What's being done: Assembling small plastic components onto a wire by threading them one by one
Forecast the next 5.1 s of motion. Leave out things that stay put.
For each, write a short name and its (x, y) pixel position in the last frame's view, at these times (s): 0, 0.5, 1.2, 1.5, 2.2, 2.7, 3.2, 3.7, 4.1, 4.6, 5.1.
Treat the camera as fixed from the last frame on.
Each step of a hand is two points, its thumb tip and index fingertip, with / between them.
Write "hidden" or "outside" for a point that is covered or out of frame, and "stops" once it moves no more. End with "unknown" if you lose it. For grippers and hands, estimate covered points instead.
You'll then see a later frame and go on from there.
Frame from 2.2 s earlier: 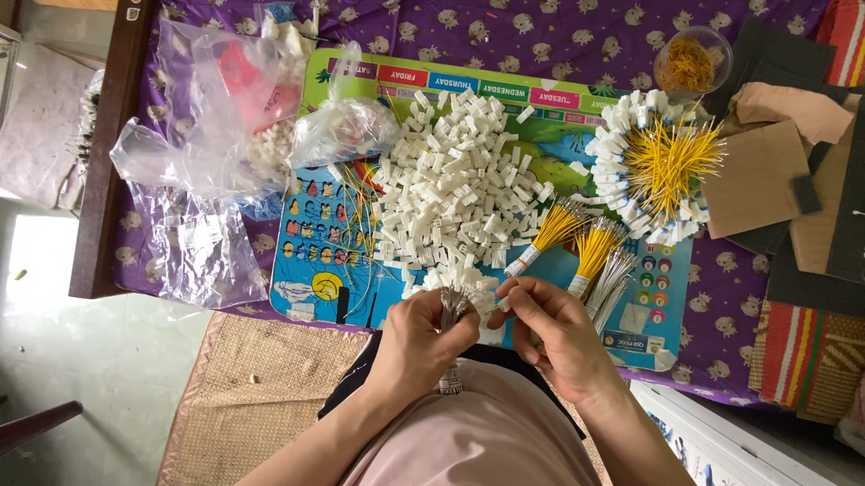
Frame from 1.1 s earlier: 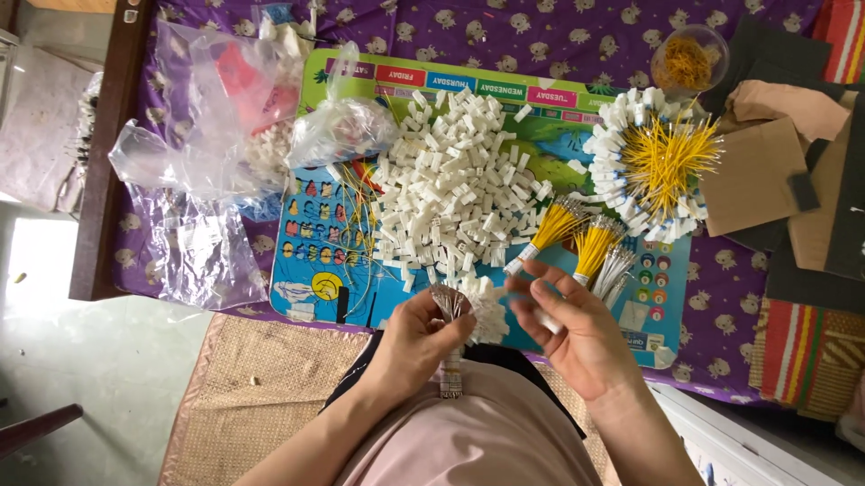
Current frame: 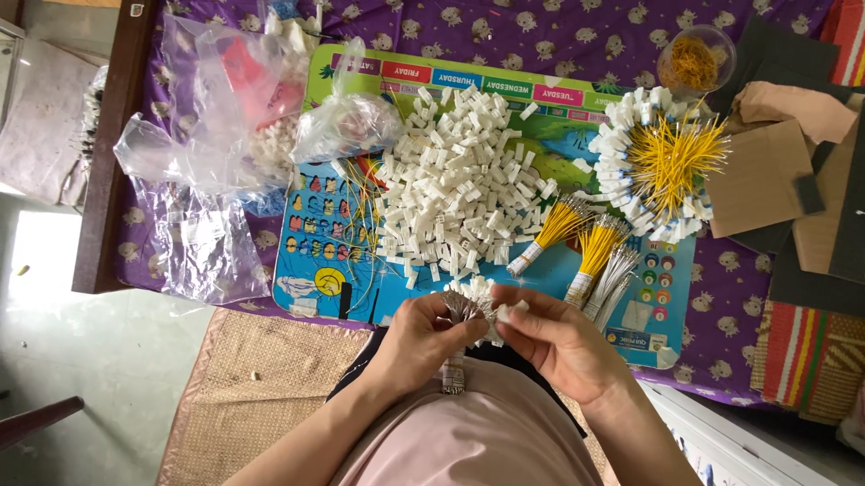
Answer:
left hand: (487, 324)/(471, 332) (481, 317)/(473, 324) (475, 325)/(451, 341) (474, 329)/(454, 342) (462, 312)/(476, 310) (474, 329)/(464, 333) (480, 331)/(470, 339) (465, 324)/(462, 333) (464, 324)/(463, 331) (465, 320)/(458, 332) (472, 326)/(468, 331)
right hand: (511, 309)/(499, 291) (493, 319)/(481, 300) (512, 309)/(506, 286) (510, 308)/(506, 286) (510, 306)/(510, 288) (507, 307)/(490, 291) (508, 305)/(488, 311) (494, 305)/(498, 317) (497, 298)/(500, 315) (497, 299)/(491, 315) (485, 304)/(493, 318)

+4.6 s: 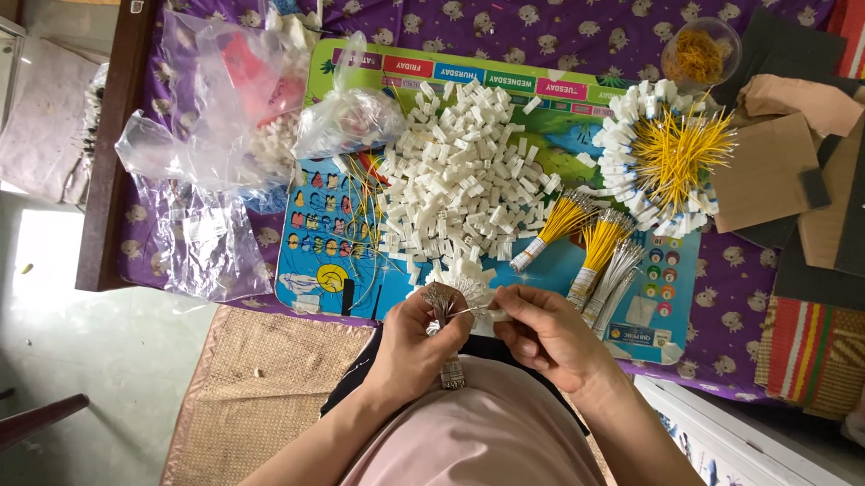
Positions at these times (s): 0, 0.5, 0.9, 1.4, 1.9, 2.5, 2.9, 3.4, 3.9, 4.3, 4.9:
handful of small white plastic connectors: hidden hidden hidden hidden (503, 176) (525, 220) (522, 283) (507, 303) (516, 297) (509, 302) (508, 296)
left hand: (468, 316)/(461, 328) (475, 322)/(471, 327) (469, 318)/(471, 317) (448, 308)/(439, 329) (443, 308)/(442, 324) (461, 310)/(456, 312) (464, 305)/(461, 309) (466, 301)/(454, 316) (471, 306)/(457, 317) (470, 309)/(461, 318) (469, 310)/(464, 317)
right hand: (500, 295)/(494, 311) (488, 300)/(496, 314) (484, 295)/(487, 314) (461, 194)/(493, 153) (482, 176)/(489, 168) (528, 191)/(518, 203) (512, 260)/(498, 249) (485, 291)/(482, 279) (505, 274)/(479, 261) (493, 277)/(482, 269) (475, 296)/(478, 290)

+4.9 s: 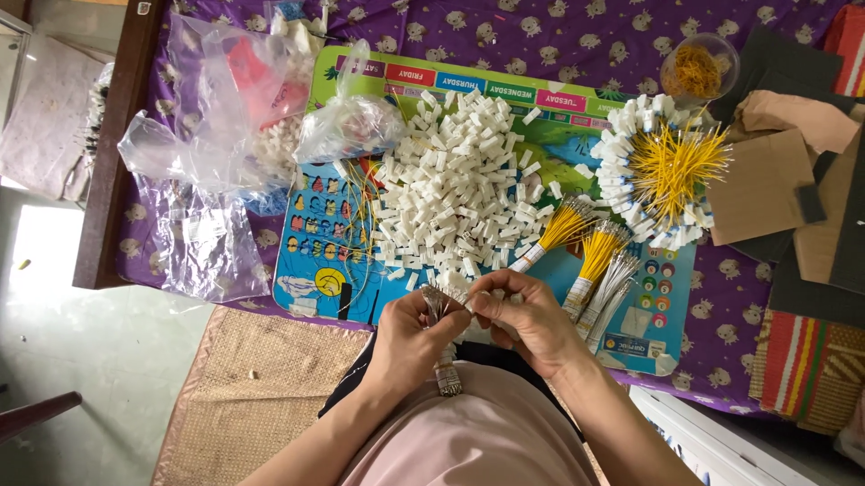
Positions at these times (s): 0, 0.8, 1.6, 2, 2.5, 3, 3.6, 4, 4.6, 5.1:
handful of small white plastic connectors: (506, 305) (505, 309) (531, 321) (537, 317) (534, 314) (528, 320) (525, 327) (526, 327) (540, 319) (541, 312)
left hand: (466, 317)/(461, 325) (467, 315)/(458, 328) (466, 319)/(461, 327) (468, 323)/(467, 330) (472, 320)/(470, 327) (475, 327)/(469, 333) (477, 331)/(469, 337) (483, 326)/(451, 341) (475, 318)/(476, 319) (469, 321)/(464, 333)
right hand: (472, 304)/(476, 298) (473, 304)/(475, 299) (509, 300)/(510, 302) (513, 300)/(508, 296) (496, 305)/(498, 305) (490, 310)/(494, 311) (485, 312)/(489, 314) (487, 312)/(492, 314) (520, 295)/(507, 284) (522, 310)/(515, 284)

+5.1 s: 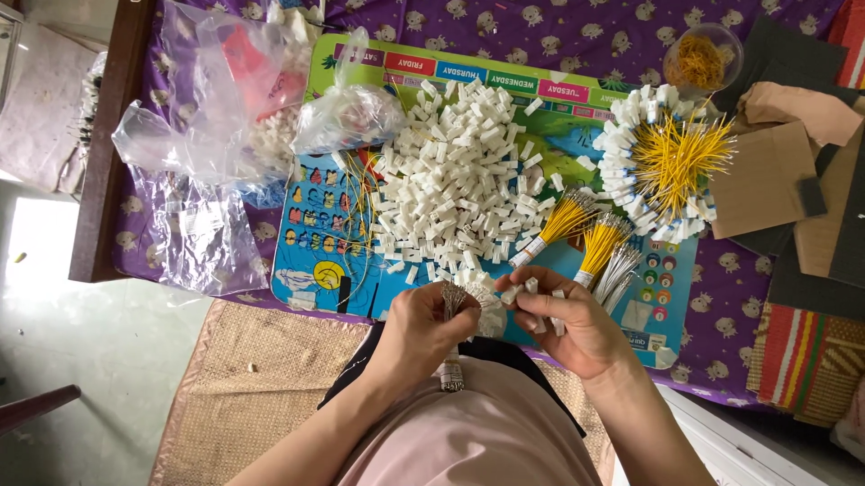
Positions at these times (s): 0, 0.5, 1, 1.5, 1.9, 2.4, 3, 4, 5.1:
handful of small white plastic connectors: (541, 305) (532, 300) (523, 302) (545, 318) (541, 312) (536, 298) (535, 303) (532, 307) (533, 288)
left hand: (467, 313)/(462, 326) (469, 309)/(471, 317) (482, 303)/(471, 317) (478, 304)/(473, 310) (480, 313)/(476, 323) (479, 306)/(476, 313) (480, 303)/(474, 312) (482, 312)/(487, 316) (484, 314)/(481, 316)
right hand: (521, 302)/(514, 276) (498, 304)/(498, 283) (503, 287)/(499, 274) (520, 286)/(510, 281) (507, 280)/(498, 285) (492, 290)/(493, 293) (488, 306)/(492, 294) (482, 306)/(483, 302) (514, 284)/(509, 272)

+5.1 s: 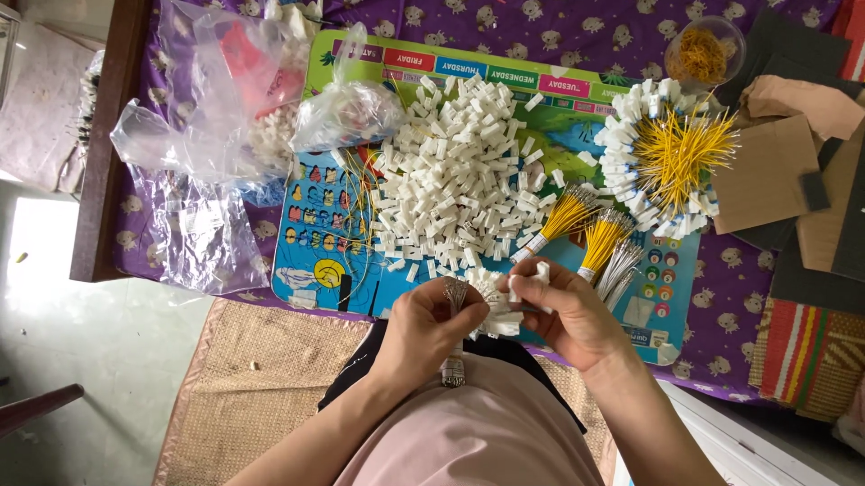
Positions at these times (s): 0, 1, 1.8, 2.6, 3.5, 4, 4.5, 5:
right hand: (514, 281)/(510, 269) (494, 292)/(494, 279) (524, 274)/(510, 265) (508, 276)/(503, 281) (490, 286)/(487, 292) (519, 274)/(522, 269) (519, 280)/(506, 272) (515, 281)/(504, 278)

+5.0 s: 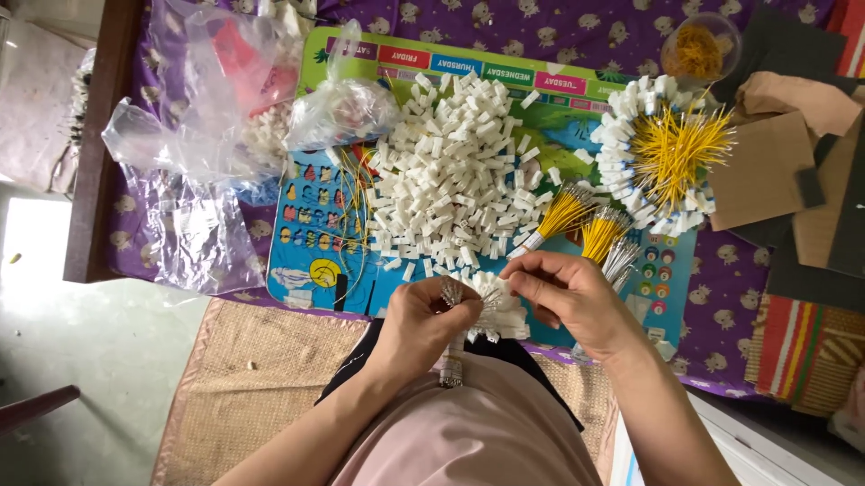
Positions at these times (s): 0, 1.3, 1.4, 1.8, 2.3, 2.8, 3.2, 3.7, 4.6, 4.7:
left hand: (480, 312)/(480, 309) (479, 299)/(481, 302) (477, 306)/(476, 306) (481, 303)/(484, 306) (486, 304)/(479, 305) (475, 304)/(475, 309) (470, 306)/(476, 312) (473, 307)/(475, 312) (457, 295)/(458, 306) (450, 297)/(453, 306)
right hand: (512, 278)/(501, 275) (528, 274)/(510, 255) (517, 281)/(505, 264) (524, 265)/(518, 253) (488, 299)/(482, 282) (502, 293)/(498, 262) (509, 292)/(510, 262) (487, 298)/(487, 272) (478, 187)/(518, 155) (478, 196)/(506, 168)

